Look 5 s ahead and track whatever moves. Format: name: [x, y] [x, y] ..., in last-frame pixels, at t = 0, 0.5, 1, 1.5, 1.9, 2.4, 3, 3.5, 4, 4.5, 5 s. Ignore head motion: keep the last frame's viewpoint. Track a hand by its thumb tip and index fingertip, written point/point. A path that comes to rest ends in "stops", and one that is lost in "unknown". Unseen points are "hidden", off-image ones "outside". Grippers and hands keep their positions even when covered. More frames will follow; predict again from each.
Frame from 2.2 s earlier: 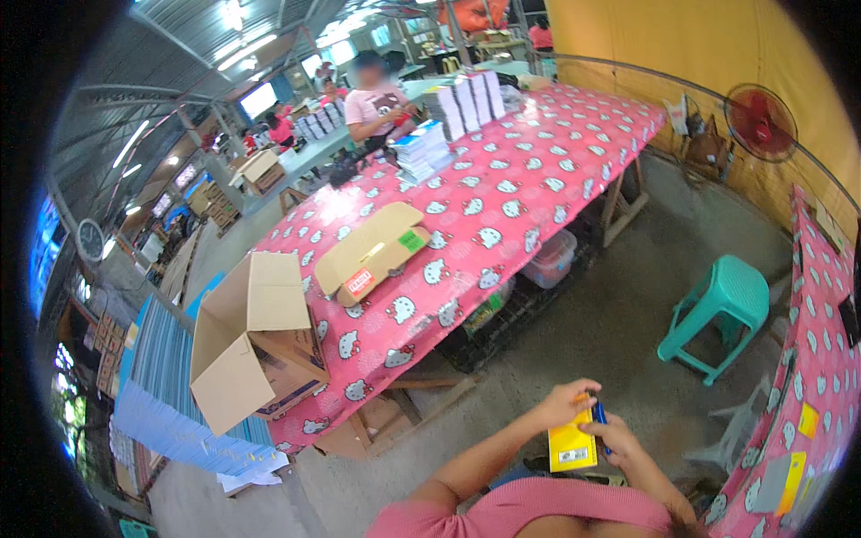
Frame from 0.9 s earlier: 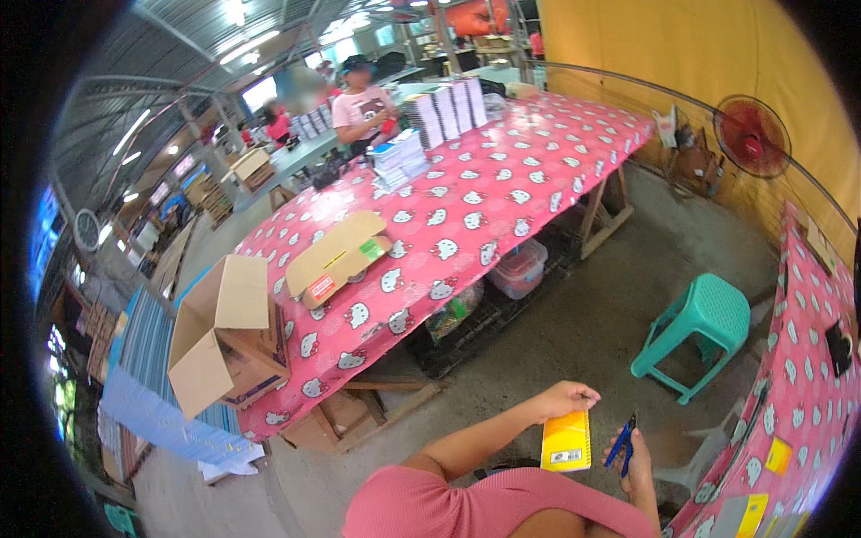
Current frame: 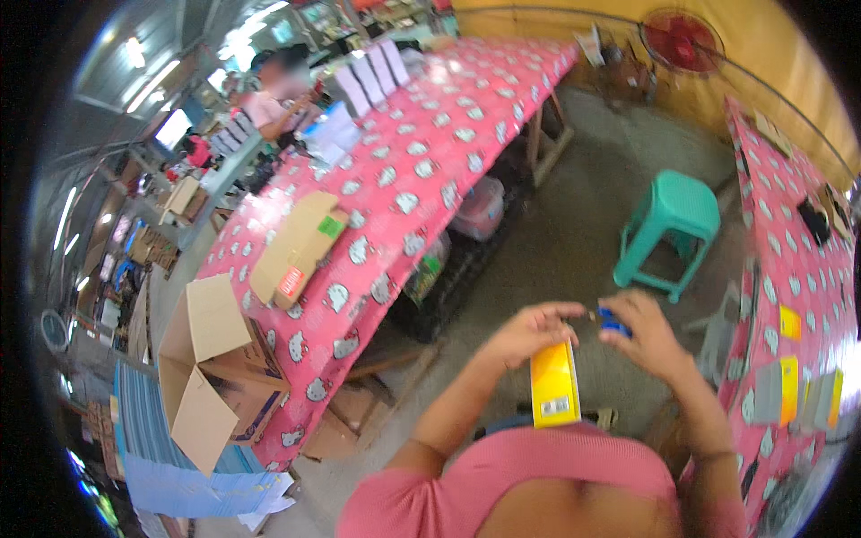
yellow spiral notebook: [554, 383] [547, 392] [543, 390] [537, 381] [520, 384] [507, 384] [514, 362] [537, 369] [553, 374] [562, 376] [574, 379]
blue-handled pliers: [609, 320] [594, 331] [590, 332] [585, 320] [564, 322] [540, 322] [564, 332] [589, 346] [607, 340] [617, 343] [628, 347]
left hand: [569, 333]/[581, 312] [560, 352]/[574, 317] [556, 349]/[570, 321] [546, 339]/[552, 316] [536, 337]/[542, 315] [523, 335]/[526, 314] [504, 322]/[502, 311] [518, 334]/[517, 329] [527, 341]/[529, 337] [538, 340]/[539, 337] [552, 344]/[554, 339]
right hand: [603, 337]/[607, 302] [597, 353]/[596, 313] [595, 350]/[607, 313] [590, 337]/[598, 300] [579, 337]/[577, 294] [555, 337]/[565, 308] [551, 354]/[566, 338] [567, 365]/[578, 350] [586, 360]/[593, 349] [598, 359]/[603, 351] [612, 362]/[616, 357]

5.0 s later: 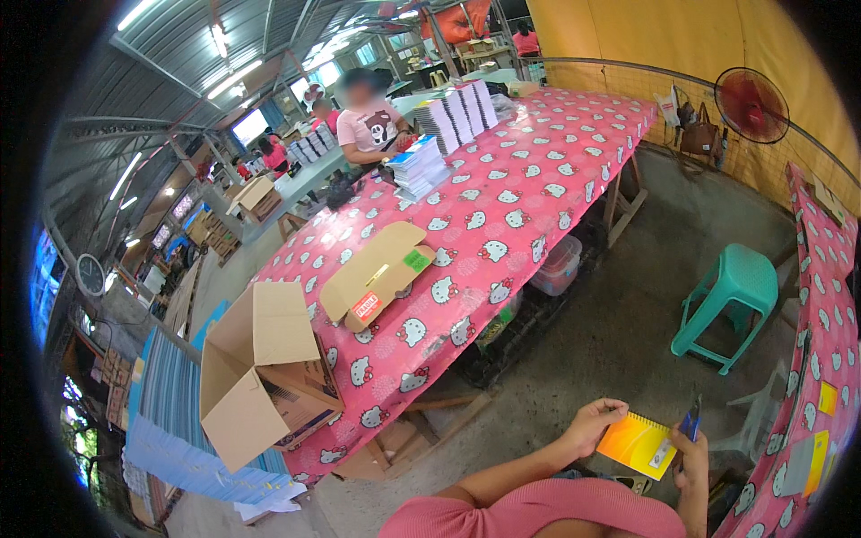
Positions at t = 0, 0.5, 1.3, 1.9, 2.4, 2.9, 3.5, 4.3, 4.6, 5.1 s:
yellow spiral notebook: [638, 445] [641, 451] [639, 451] [644, 438] [698, 427] [839, 376] [829, 415] stops
blue-handled pliers: [690, 420] [694, 427] [692, 426] [716, 468] outside outside outside hidden hidden outside
left hand: [622, 409]/[624, 404] [628, 415]/[631, 410] [628, 425]/[632, 419] [640, 416]/[639, 411] [703, 407]/[701, 400] [832, 389]/[836, 380] unknown
right hand: [674, 432]/[677, 428] [676, 438]/[679, 432] [674, 438]/[676, 434] [729, 462]/[722, 465] outside outside outside outside [735, 534]/outside outside

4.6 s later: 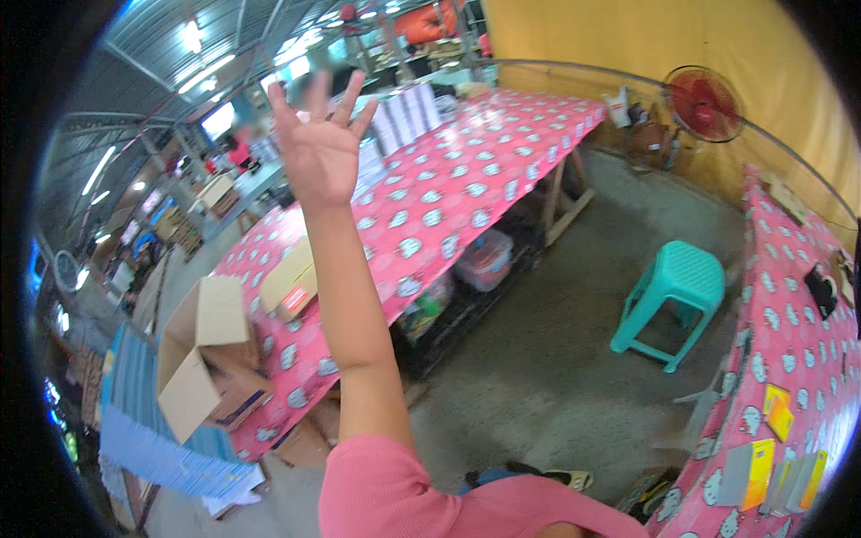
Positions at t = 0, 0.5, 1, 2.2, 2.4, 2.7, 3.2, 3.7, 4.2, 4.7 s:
left hand: [296, 115]/[301, 75] [310, 235]/[326, 235] [554, 418]/[557, 417] [507, 448]/[512, 427] [508, 445]/[511, 421] [487, 384]/[474, 355] [269, 325]/[279, 291] [183, 372]/[174, 330] [156, 299]/[160, 275] [163, 367]/[154, 332]
right hand: outside outside outside outside outside [625, 504]/[646, 495] [383, 357]/[368, 301] [284, 360]/[250, 301] [279, 362]/[256, 308] [252, 352]/[213, 326]

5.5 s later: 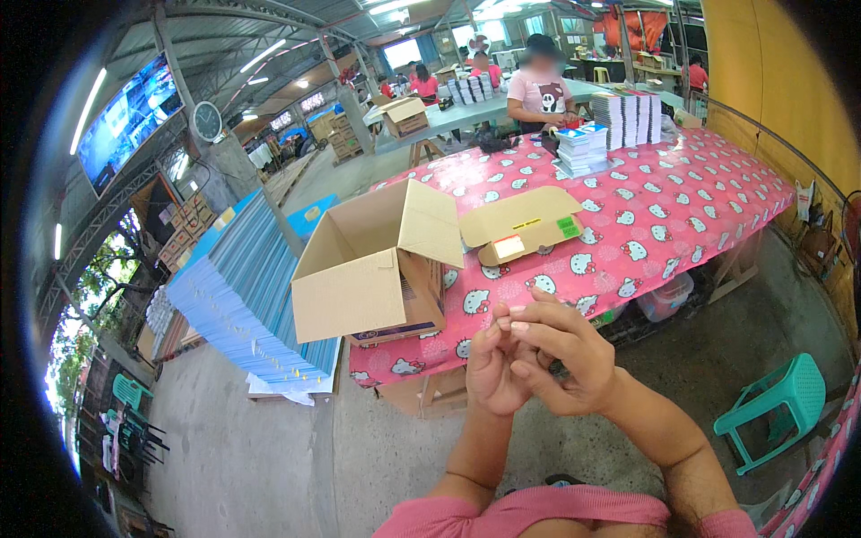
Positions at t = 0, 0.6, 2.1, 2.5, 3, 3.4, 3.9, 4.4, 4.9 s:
left hand: [484, 330]/[493, 302] [348, 330]/[373, 271] [344, 371]/[327, 292] [344, 378]/[319, 304] [375, 361]/[356, 288] [369, 353]/[345, 270] [372, 343]/[353, 262] unknown
right hand: [523, 364]/[518, 325] [515, 349]/[498, 313] [500, 364]/[494, 302] [501, 368]/[490, 306] [521, 364]/[513, 302] [512, 352]/[507, 267] [522, 334]/[505, 243] [525, 335]/[509, 234] [535, 347]/[512, 252]

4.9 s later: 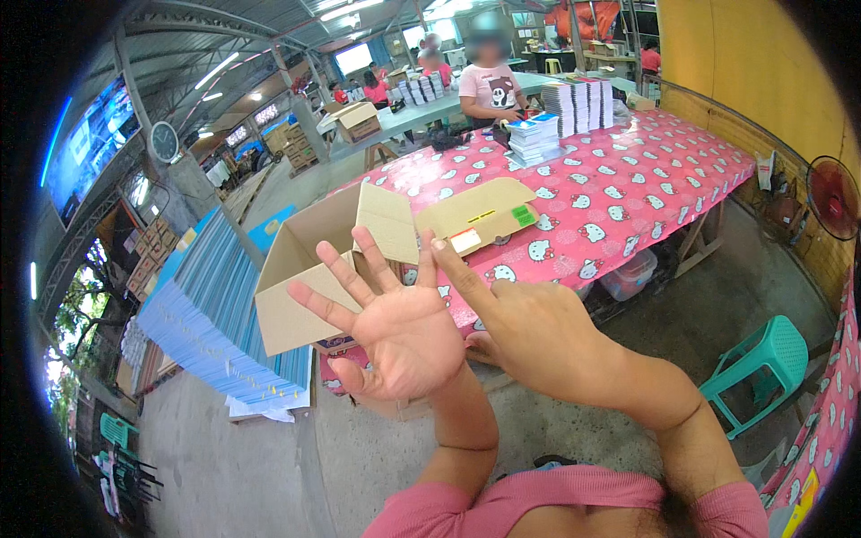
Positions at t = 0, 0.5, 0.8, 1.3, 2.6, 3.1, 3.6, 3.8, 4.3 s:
right hand: [490, 332]/[453, 239] [472, 355]/[435, 260] [477, 346]/[440, 266] [474, 364]/[442, 273] [493, 362]/[462, 279] [489, 371]/[468, 281] [500, 365]/[476, 288] [499, 367]/[482, 291] [506, 384]/[483, 322]

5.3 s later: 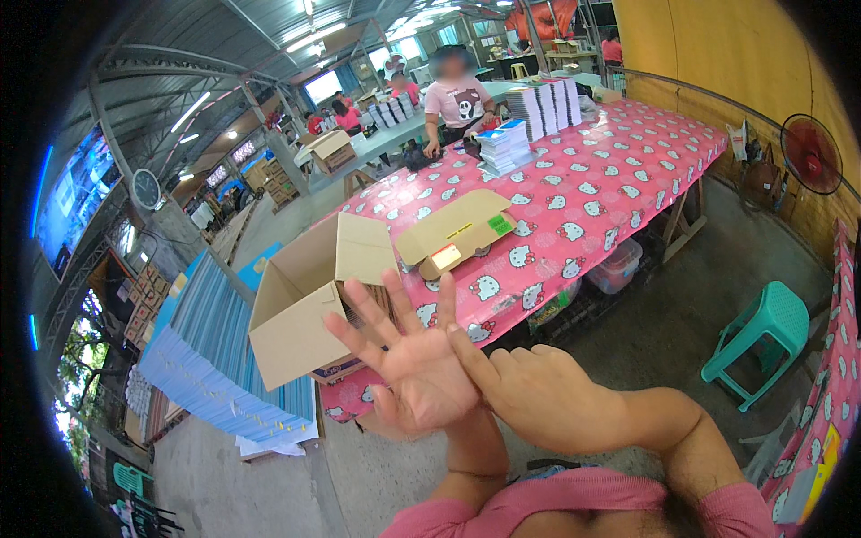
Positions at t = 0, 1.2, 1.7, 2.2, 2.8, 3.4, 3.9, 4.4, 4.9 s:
left hand: [362, 380]/[324, 308] [532, 224]/[543, 214] [699, 410]/[700, 408] [775, 430]/[782, 436] [814, 451]/[807, 455] [801, 488]/[790, 492] unknown
right hand: [500, 392]/[467, 326] [626, 413]/[633, 369] [684, 464]/[698, 440] [771, 455]/[787, 439] unknown

